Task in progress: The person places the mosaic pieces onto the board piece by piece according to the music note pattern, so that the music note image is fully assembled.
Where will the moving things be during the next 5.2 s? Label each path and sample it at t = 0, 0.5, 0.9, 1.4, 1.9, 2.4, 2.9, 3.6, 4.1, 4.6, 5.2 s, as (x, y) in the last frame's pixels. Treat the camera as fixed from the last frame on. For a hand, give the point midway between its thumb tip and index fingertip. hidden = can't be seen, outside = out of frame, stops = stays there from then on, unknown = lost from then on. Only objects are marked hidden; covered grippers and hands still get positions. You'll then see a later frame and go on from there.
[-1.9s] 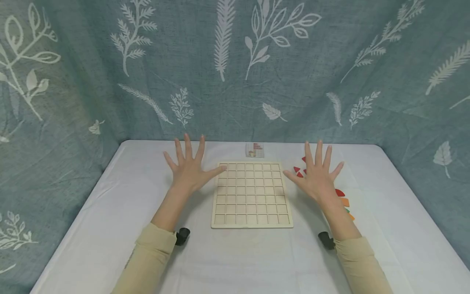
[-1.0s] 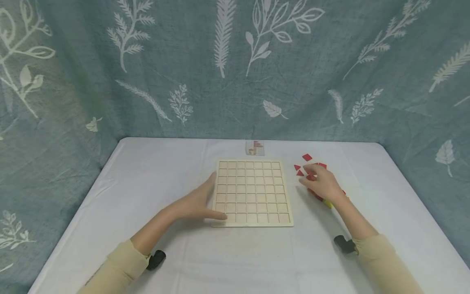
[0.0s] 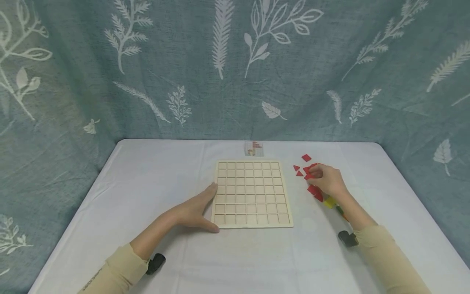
red square tile: (309, 176) (261, 166) (250, 164) stops
red triangle tile: (299, 174) (299, 174) (299, 174) (299, 174) (299, 174) (299, 174) (298, 174) (265, 168) (257, 165) stops
right hand: (296, 175) (252, 165) (240, 163) (239, 163) (266, 157) (290, 172) (289, 174) (256, 167) (246, 165) stops

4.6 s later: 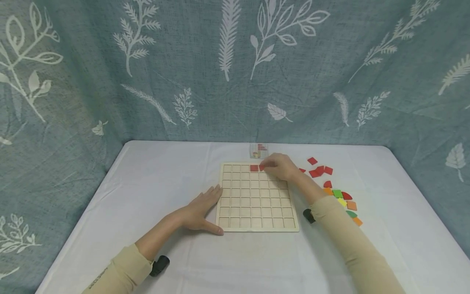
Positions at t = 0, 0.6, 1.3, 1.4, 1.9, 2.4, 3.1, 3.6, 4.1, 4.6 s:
red square tile: (320, 171) (320, 171) (320, 171) (320, 170) (320, 170) (320, 170) (287, 171) (262, 176) (255, 176) (254, 176)
right hand: (253, 166) (252, 166) (302, 167) (306, 168) (307, 171) (307, 171) (276, 171) (251, 176) (246, 176) (252, 171)

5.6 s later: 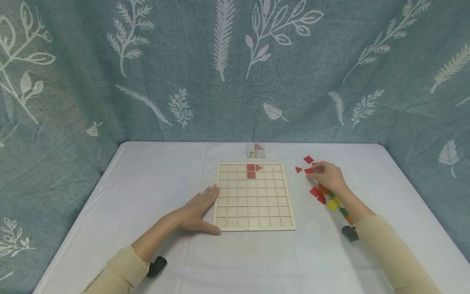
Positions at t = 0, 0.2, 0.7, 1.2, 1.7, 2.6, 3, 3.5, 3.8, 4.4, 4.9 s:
red square tile: (309, 171) (308, 171) (297, 168) (276, 171) (264, 174) stops
red triangle tile: (298, 170) (298, 170) (298, 170) (298, 170) (298, 170) (298, 170) (298, 170) (298, 170) (298, 170) (298, 169) (288, 169)
right hand: (299, 171) (299, 171) (288, 169) (267, 170) (255, 173) (252, 174) (256, 172) (278, 168) (286, 167) (287, 168) (277, 169)

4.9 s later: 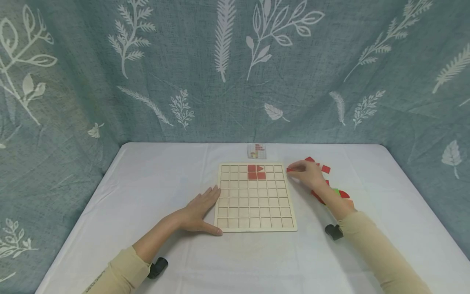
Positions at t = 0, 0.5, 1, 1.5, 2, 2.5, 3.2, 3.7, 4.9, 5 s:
red triangle tile: (289, 170) (272, 173) (269, 174) stops
red square tile: (326, 169) (326, 169) (326, 169) (326, 169) (326, 169) (326, 169) (327, 173) (304, 170) (254, 185) (253, 185)
right hand: (278, 170) (261, 173) (258, 175) (268, 169) (297, 168) (315, 171) (317, 172) (295, 170) (246, 184) (246, 184)

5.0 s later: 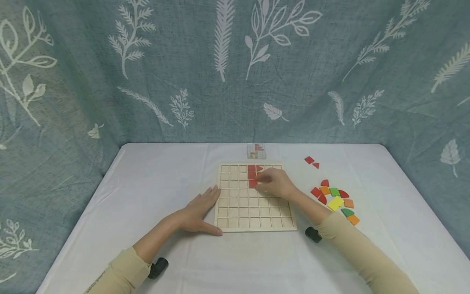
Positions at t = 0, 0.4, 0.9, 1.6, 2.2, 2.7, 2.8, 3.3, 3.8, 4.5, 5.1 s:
red square tile: (316, 192) (316, 192) (316, 191) (316, 190) (316, 190) (306, 186) (302, 186) (275, 184) (263, 182) stops
right hand: (246, 182) (246, 180) (273, 177) (304, 186) (303, 187) (295, 185) (291, 184) (264, 183) (254, 182) (261, 177) (293, 164)

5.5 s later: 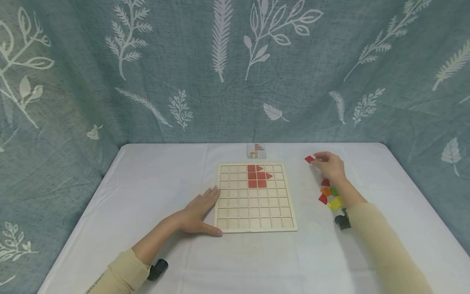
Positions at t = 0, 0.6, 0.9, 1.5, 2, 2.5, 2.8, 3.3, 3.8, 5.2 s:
red square tile: (309, 159) (309, 159) (308, 158) (295, 163) (276, 180) (271, 184) stops
red triangle tile: (317, 164) (317, 164) (317, 164) (317, 164) (317, 164) (317, 164) (317, 164) (317, 164) (317, 164) (298, 170)
right hand: (302, 158) (300, 159) (299, 159) (285, 164) (265, 178) (263, 182) (263, 181) (280, 173) (302, 166) (288, 169)

